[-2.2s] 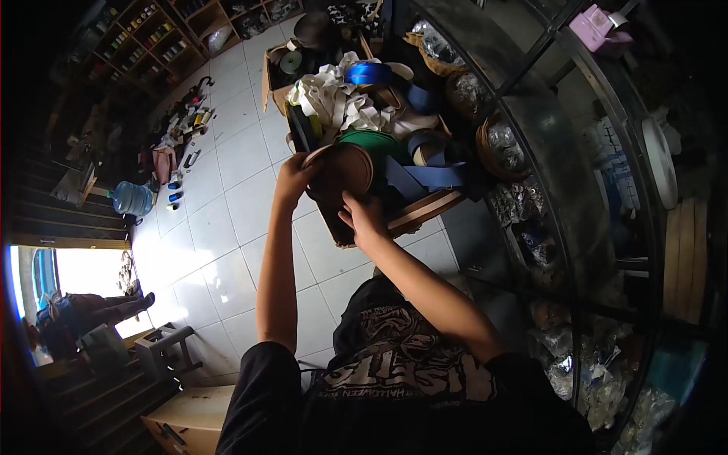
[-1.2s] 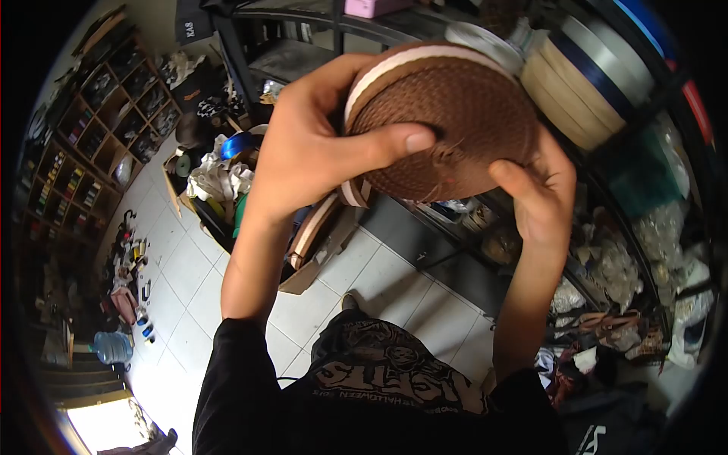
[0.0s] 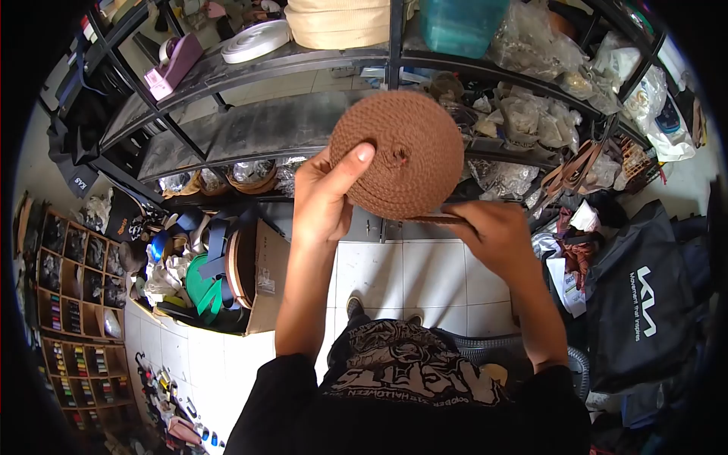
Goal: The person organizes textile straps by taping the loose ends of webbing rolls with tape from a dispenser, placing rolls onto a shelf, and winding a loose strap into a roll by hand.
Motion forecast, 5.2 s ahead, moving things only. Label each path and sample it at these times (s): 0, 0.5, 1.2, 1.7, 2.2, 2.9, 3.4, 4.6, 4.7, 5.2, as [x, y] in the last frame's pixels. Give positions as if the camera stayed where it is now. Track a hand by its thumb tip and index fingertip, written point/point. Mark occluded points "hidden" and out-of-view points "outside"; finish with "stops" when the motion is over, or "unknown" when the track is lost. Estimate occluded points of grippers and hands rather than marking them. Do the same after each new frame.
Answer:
small brown webbing roll with white stripe: [397, 155] [399, 185] [432, 194] [456, 208] [458, 211] [470, 219] [486, 232] [476, 251] [477, 246] [468, 228]
piece of clear adhesive tape: hidden hidden hidden [477, 151] [474, 150] [476, 168] [490, 198] [476, 192] [466, 189] [422, 187]
left hand: [367, 150]/[371, 137] [373, 167]/[379, 160] [412, 185]/[412, 167] [445, 211]/[441, 180] [446, 219]/[441, 181] [447, 242]/[452, 184] [465, 275]/[480, 172] [460, 194]/[466, 182] [448, 191]/[451, 182] [402, 178]/[401, 186]
right hand: [446, 228]/[453, 212] [463, 180]/[468, 133] [486, 214]/[479, 163] [509, 192]/[485, 173] [509, 199]/[494, 173] [495, 233]/[500, 200] [510, 259]/[517, 230] [509, 233]/[500, 203] [502, 231]/[497, 200] [477, 236]/[477, 208]

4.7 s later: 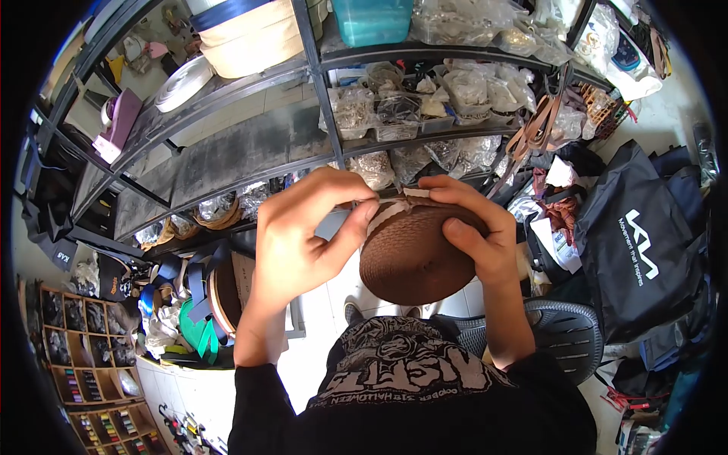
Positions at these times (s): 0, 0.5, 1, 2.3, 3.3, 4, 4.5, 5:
small brown webbing roll with white stripe: [421, 250] [408, 233] [419, 231] [392, 229] [380, 235] [357, 223] [358, 224] [320, 211]
piece of clear adhesive tape: [388, 197] [344, 204] [270, 202] [381, 222] hidden hidden hidden hidden
left hand: [369, 203]/[367, 194] [319, 201]/[323, 208] [247, 200]/[256, 202] [365, 225]/[375, 211] [355, 221]/[369, 218] [318, 209]/[343, 202] [344, 252]/[329, 202] [277, 222]/[285, 192]
right hand: [447, 228]/[434, 195] [420, 238]/[410, 211] [440, 230]/[435, 202] [401, 247]/[389, 242] [395, 250]/[391, 221] [370, 229]/[355, 205] [380, 213]/[369, 174] [359, 293]/[371, 149]

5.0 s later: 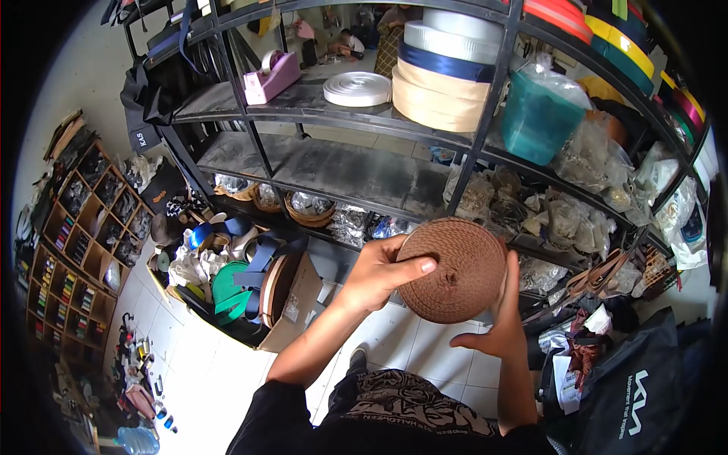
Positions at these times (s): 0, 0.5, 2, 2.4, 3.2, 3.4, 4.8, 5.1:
small brown webbing roll with white stripe: [452, 271] [489, 213] hidden [677, 102] [668, 102] [668, 103] hidden hidden
large brown webbing roll with white stripe: [276, 289] [276, 289] [276, 289] [276, 289] [276, 289] [276, 289] [276, 274] [269, 268]
left hand: [431, 263]/[435, 243] [471, 210]/[472, 192] [613, 246]/[615, 210] [597, 241]/[596, 206] [578, 249]/[580, 216] [569, 262]/[572, 258] [276, 295]/[263, 290] [269, 291]/[255, 283]
right hand: [448, 342]/[510, 247] [463, 277]/[564, 240] unknown

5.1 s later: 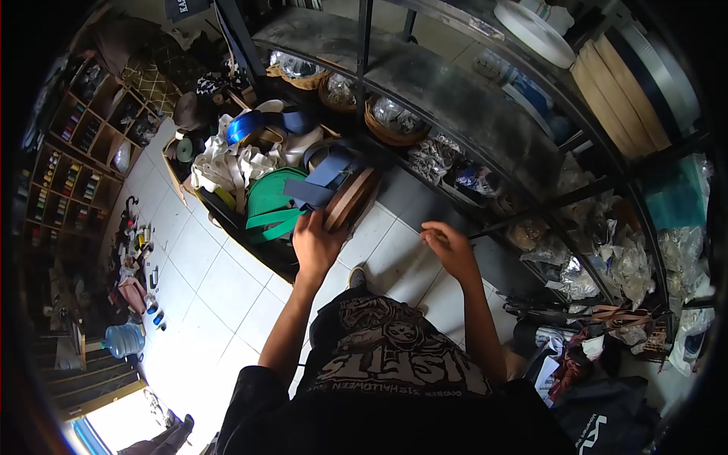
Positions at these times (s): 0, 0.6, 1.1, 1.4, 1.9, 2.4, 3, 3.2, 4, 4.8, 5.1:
large brown webbing roll with white stripe: [351, 200] [353, 185] [508, 95] [506, 88] [388, 70] [385, 59] [507, 34] [504, 26] [522, 23] [515, 19] [515, 19]
white webbing roll: [535, 34] [535, 34] [535, 34] [535, 34] [534, 30] [533, 18] [613, 14] [648, 58] [624, 302] [596, 288] [582, 286]
left hand: [342, 228]/[326, 214] [273, 227]/[254, 189] [338, 80]/[340, 68] [375, 90]/[380, 69] [297, 122]/[313, 106] [289, 98]/[302, 82] [446, 3]/[452, 2] outside [485, 6]/[492, 17] [489, 27]/[478, 38] [582, 293]/[621, 246]
right hand: [428, 237]/[424, 227] [401, 226]/[399, 206] [542, 198]/[526, 150] [570, 166]/[544, 135] [514, 52]/[542, 24] [549, 42]/[565, 27] unknown

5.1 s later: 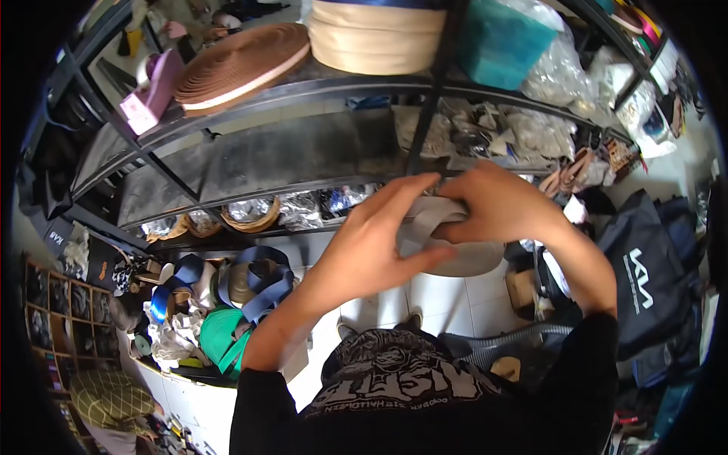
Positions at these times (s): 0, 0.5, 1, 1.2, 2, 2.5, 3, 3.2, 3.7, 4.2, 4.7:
white webbing roll: [449, 237] [471, 248] [431, 161] [412, 162] [369, 208] [368, 218] [389, 233] [396, 238] [389, 236] [332, 209] [260, 165]
left hand: [436, 256]/[436, 179] [446, 234]/[448, 196] [350, 136]/[359, 116] [323, 151]/[331, 127] [267, 214]/[263, 164] [278, 213]/[277, 166] [321, 173]/[326, 139] [375, 179]/[368, 158] [342, 187]/[337, 166] [259, 165]/[267, 146] [167, 163]/[198, 141]
right hand: [452, 233]/[452, 209] [480, 234]/[480, 213] [424, 206]/[378, 203] [395, 228]/[363, 234] [443, 169]/[435, 111] [446, 159]/[437, 112] [410, 175]/[400, 131] [405, 178]/[400, 111] [406, 171]/[391, 92] [431, 92]/[369, 77] [294, 280]/[276, 244]

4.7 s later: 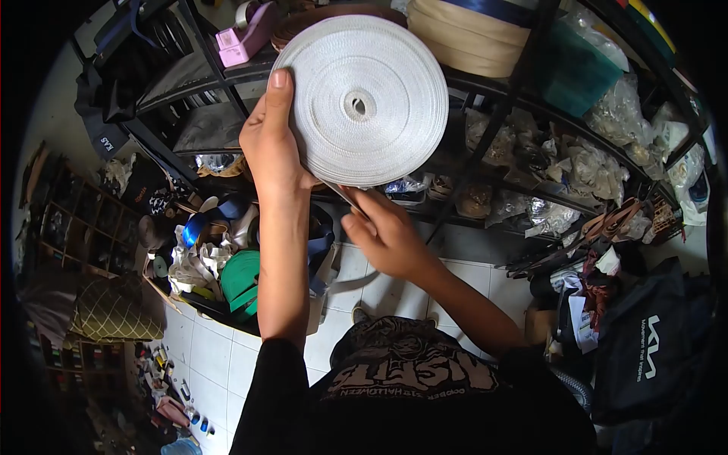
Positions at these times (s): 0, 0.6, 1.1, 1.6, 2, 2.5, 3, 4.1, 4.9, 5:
white webbing roll: [358, 101] [349, 142] [379, 177] [368, 234] [342, 225] [349, 185] [325, 174] [346, 198] [293, 194] [275, 189]
left hand: [278, 74]/[303, 72] [285, 113]/[312, 118] [323, 128]/[340, 136] [395, 229]/[386, 209] [340, 199]/[333, 175] [280, 135]/[297, 136] [258, 155]/[284, 152] [350, 217]/[336, 165] [281, 183]/[276, 162] [250, 174]/[250, 159]
right hand: [348, 220]/[342, 183] [396, 222]/[413, 174] [419, 219]/[411, 162] [411, 217]/[400, 240] [427, 228]/[407, 197] [419, 153]/[402, 145] [368, 169]/[381, 131] [362, 220]/[355, 182] [292, 167]/[282, 150] [255, 126]/[243, 110]

